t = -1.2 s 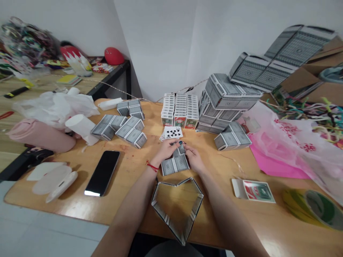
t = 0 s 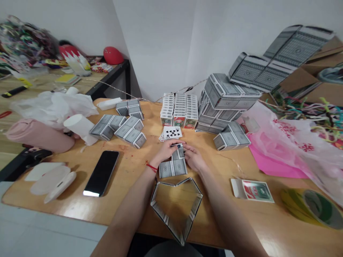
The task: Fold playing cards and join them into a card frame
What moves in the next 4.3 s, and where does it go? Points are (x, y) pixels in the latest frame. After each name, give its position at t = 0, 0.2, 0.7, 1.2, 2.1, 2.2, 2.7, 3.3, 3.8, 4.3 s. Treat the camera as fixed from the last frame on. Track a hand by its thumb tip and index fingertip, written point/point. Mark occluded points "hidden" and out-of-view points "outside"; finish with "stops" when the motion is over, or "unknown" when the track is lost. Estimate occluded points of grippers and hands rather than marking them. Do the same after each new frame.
folded playing card assembly: (174, 164) (173, 166) (175, 165) (181, 159) (165, 143) (167, 142) (166, 139) (165, 135) stops
ten of spades card: (173, 132) (173, 132) (173, 132) (173, 132) (174, 132) (175, 130) (177, 130) (195, 131) (179, 145) (184, 146)
left hand: (180, 147)/(185, 144) (177, 151)/(184, 145) (175, 152)/(183, 142) (178, 150)/(184, 142) (158, 134)/(156, 135) (159, 134)/(157, 134) unknown
right hand: (183, 151)/(179, 147) (183, 152)/(180, 147) (181, 157)/(179, 143) (194, 147)/(192, 141) (182, 133)/(183, 140) (180, 132)/(181, 139) (183, 134)/(184, 137) (199, 140)/(200, 141) (189, 148)/(189, 147) (195, 148)/(195, 148)

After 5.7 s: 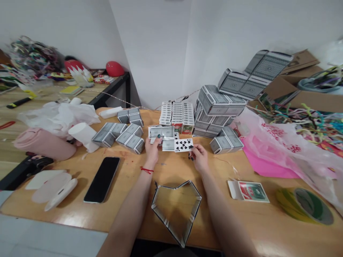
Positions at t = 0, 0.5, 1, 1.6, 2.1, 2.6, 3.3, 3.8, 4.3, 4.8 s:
folded playing card assembly: hidden (166, 137) (169, 137) (169, 140) (168, 139) (170, 139) (175, 137) stops
right hand: (192, 149)/(192, 149) (196, 146)/(195, 146) (189, 152)/(189, 154) (187, 149)/(187, 155) (187, 148)/(187, 152) (183, 150)/(182, 159) (184, 148)/(181, 155) (183, 149)/(180, 156) (184, 148)/(183, 153) (182, 152)/(182, 156)

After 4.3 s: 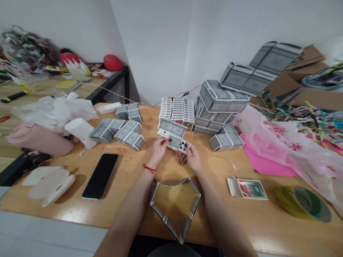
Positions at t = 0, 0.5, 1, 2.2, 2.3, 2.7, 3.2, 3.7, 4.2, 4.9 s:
folded playing card assembly: (172, 133) (173, 134) (174, 134) (180, 153) (180, 154) (173, 134) (168, 136) (169, 136) (166, 136) (171, 138)
left hand: (171, 141)/(170, 142) (171, 142)/(170, 143) (171, 143)/(170, 144) (174, 144)/(174, 142) (174, 145)/(175, 143) (174, 143)/(174, 142) (175, 142)/(175, 143) (178, 144)/(178, 141) (178, 144)/(176, 140) (182, 148)/(182, 144)
right hand: (184, 146)/(183, 150) (181, 149)/(182, 153) (181, 149)/(182, 154) (188, 147)/(185, 140) (187, 148)/(185, 141) (186, 145)/(187, 151) (182, 148)/(182, 153) (182, 149)/(179, 150) (178, 151)/(177, 150) (178, 148)/(179, 154)

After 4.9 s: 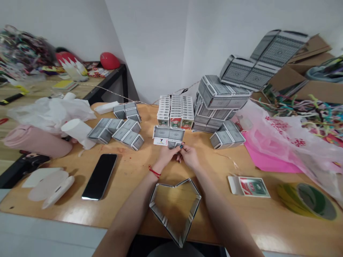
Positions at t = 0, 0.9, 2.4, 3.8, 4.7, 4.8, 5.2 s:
left hand: (181, 146)/(181, 143) (179, 145)/(182, 144) (177, 145)/(179, 145) (178, 144)/(180, 149) (174, 142)/(176, 143) (173, 141)/(175, 143) (177, 145)/(177, 140)
right hand: (177, 147)/(178, 153) (174, 151)/(175, 158) (180, 146)/(182, 150) (181, 144)/(180, 150) (180, 148)/(178, 148) (180, 148)/(177, 147) (185, 141)/(184, 142)

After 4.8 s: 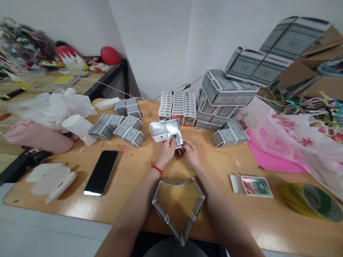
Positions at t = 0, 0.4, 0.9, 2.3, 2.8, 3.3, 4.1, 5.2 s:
folded playing card assembly: (166, 132) (170, 135) (190, 135) (160, 136) (161, 136) (164, 138) (163, 136) (171, 140)
black spades playing card: hidden hidden (172, 129) (172, 129) (173, 129) (199, 136) (182, 139) (179, 135)
left hand: (175, 139)/(177, 140) (179, 142)/(179, 138) (167, 133)/(175, 133) (150, 133)/(154, 126) (150, 132)/(153, 125) (156, 132)/(159, 126) (157, 131)/(162, 126) (166, 134)/(161, 125)
right hand: (181, 146)/(179, 144) (187, 139)/(186, 139) (192, 139)/(191, 140) (175, 137)/(171, 133) (178, 138)/(172, 134) (198, 139)/(199, 138) (184, 140)/(184, 141) (181, 140)/(181, 142)

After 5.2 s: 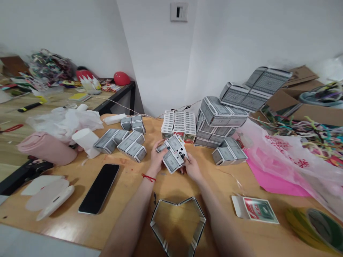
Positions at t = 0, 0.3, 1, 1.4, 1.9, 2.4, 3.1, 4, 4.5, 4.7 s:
folded playing card assembly: (173, 156) (171, 159) (174, 163) (173, 164) (174, 165) (175, 165) (175, 161) (178, 165) (171, 165) (181, 164)
black spades playing card: (180, 151) (180, 153) (182, 160) (182, 161) (183, 163) (183, 163) (184, 158) (185, 161) (184, 159) (190, 157)
left hand: (169, 150)/(164, 141) (166, 150)/(165, 145) (170, 152)/(170, 148) (171, 153)/(172, 149) (172, 154)/(173, 149) (172, 154)/(173, 150) (170, 151)/(171, 146) (173, 154)/(174, 149) (179, 159)/(179, 162) (177, 154)/(178, 155)
right hand: (182, 156)/(182, 158) (181, 159)/(181, 162) (184, 161)/(186, 166) (184, 162)/(186, 166) (185, 162)/(186, 166) (185, 161)/(184, 164) (185, 160)/(187, 164) (184, 160)/(186, 163) (184, 159)/(186, 163) (188, 159)/(190, 163)

